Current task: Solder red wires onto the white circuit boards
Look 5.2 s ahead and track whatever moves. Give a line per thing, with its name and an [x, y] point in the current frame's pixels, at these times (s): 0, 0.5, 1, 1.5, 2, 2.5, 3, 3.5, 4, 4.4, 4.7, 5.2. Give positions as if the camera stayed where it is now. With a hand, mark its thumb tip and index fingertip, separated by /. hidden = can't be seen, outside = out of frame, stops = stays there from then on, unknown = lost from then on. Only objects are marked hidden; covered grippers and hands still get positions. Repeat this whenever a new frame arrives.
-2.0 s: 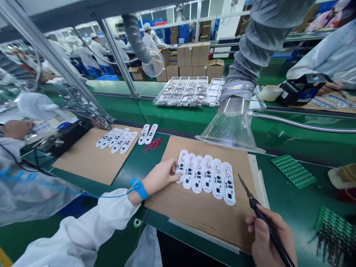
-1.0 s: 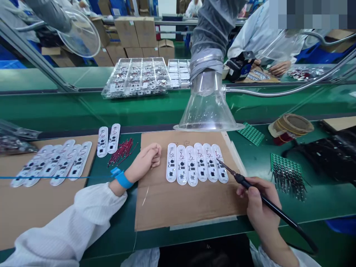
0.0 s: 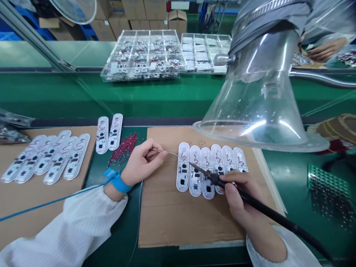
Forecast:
black soldering iron: [238, 193] [229, 188] [229, 190] [227, 192] [225, 194] [240, 202] [265, 239] [261, 240] [261, 240] [261, 240] [263, 241] [259, 239]
thin solder wire: [170, 154] [170, 156] [170, 156] [168, 155] [169, 156] [168, 155] [177, 177] [180, 180] stops
left hand: [164, 153]/[160, 156] [165, 154]/[160, 159] [164, 154]/[161, 160] [161, 154]/[159, 159] [163, 155]/[161, 160] [162, 156]/[160, 159] [177, 180]/[177, 184] [180, 183]/[181, 188] stops
right hand: [225, 184]/[222, 182] [217, 179]/[215, 178] [217, 182]/[216, 180] [213, 183]/[211, 179] [208, 183]/[207, 180] [224, 190]/[221, 187] [250, 225]/[243, 221] [241, 224]/[238, 220] [241, 224]/[237, 219] [241, 223]/[237, 219] [246, 224]/[240, 219] [240, 224]/[235, 219]

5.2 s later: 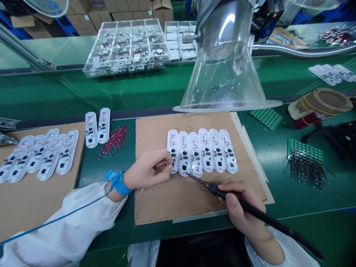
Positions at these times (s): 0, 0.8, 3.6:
thin solder wire: [171, 164] [170, 165] [126, 225]
left hand: [168, 164]/[169, 168] [166, 166]/[167, 169] [127, 171]/[134, 168]
right hand: [224, 193]/[220, 189] [225, 193]/[219, 187] [248, 175]/[245, 164]

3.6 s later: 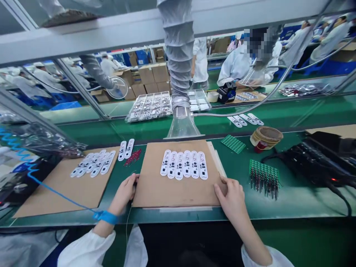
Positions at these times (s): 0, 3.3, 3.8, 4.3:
pair of white circuit boards: [126, 149] [159, 169] stops
pair of white circuit boards: [253, 119] [213, 123] [209, 129] [205, 136]
left hand: [137, 173]/[141, 176] [159, 166]/[154, 164] [158, 170]/[154, 165] [155, 175]/[152, 172]
right hand: [215, 184]/[219, 179] [197, 130]/[201, 127] unknown

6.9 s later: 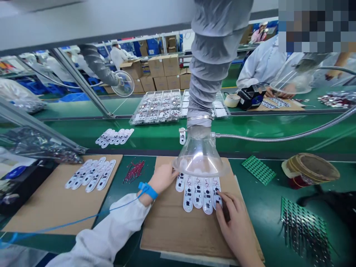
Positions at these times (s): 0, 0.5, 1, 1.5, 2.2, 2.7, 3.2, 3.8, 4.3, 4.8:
thin solder wire: hidden hidden hidden hidden hidden hidden hidden [162, 180] [173, 181] [170, 191]
pair of white circuit boards: [194, 193] [194, 193] [192, 186] [190, 192] stops
pair of white circuit boards: [212, 194] [211, 193] [211, 186] [209, 190] [208, 198] stops
white oval circuit board: [181, 180] [176, 192] stops
white oval circuit board: [182, 136] [175, 138] [172, 183] [161, 199] [167, 194] stops
left hand: [178, 164]/[174, 165] [178, 140]/[173, 140] [177, 178]/[169, 179] [166, 193]/[159, 195] [170, 196]/[166, 192] [184, 223]/[187, 220] [197, 244]/[207, 217] [160, 180]/[158, 184] [170, 181]/[167, 185] [169, 190]/[165, 194]
right hand: [218, 203]/[216, 193] [213, 208]/[211, 194] [181, 208]/[183, 186] [181, 214]/[182, 193] [203, 223]/[203, 204] [196, 235]/[198, 219] [200, 240]/[199, 245] unknown

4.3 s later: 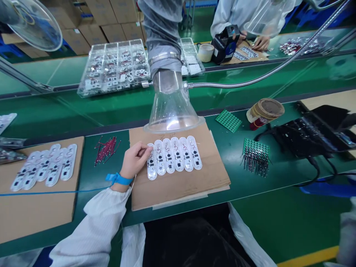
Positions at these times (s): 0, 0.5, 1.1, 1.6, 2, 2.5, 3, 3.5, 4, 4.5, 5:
black soldering iron: hidden [291, 157] [232, 164] [230, 165] [230, 165] [233, 165] [226, 164] [227, 166] [220, 164] [219, 164] [217, 164]
thin solder wire: [154, 147] [153, 156] [158, 161] [159, 161] [162, 160] [159, 160] [159, 159] [158, 159] [155, 159] stops
left hand: [151, 148]/[149, 152] [151, 156]/[148, 160] [156, 161]/[153, 165] [157, 161]/[153, 165] [159, 161]/[157, 165] [156, 160]/[154, 164] [156, 160]/[154, 164] [155, 160]/[152, 165] stops

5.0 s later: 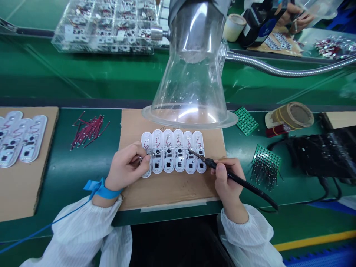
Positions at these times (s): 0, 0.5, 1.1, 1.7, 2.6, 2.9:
black soldering iron: [228, 174] [228, 177] [221, 170] [223, 172] [218, 170] [214, 174]
thin solder wire: [152, 154] [149, 153] [148, 153] [148, 152] [140, 149] [133, 144]
left hand: [149, 155]/[144, 162] [145, 154]/[140, 161] [143, 153]/[138, 162] [143, 153]/[138, 162] [135, 148]/[130, 157] [130, 142]/[125, 148]
right hand: [216, 163]/[215, 164] [214, 166]/[214, 166] [209, 160]/[208, 161] [211, 161]/[209, 161] [206, 162]/[205, 160] [204, 162]/[201, 161]

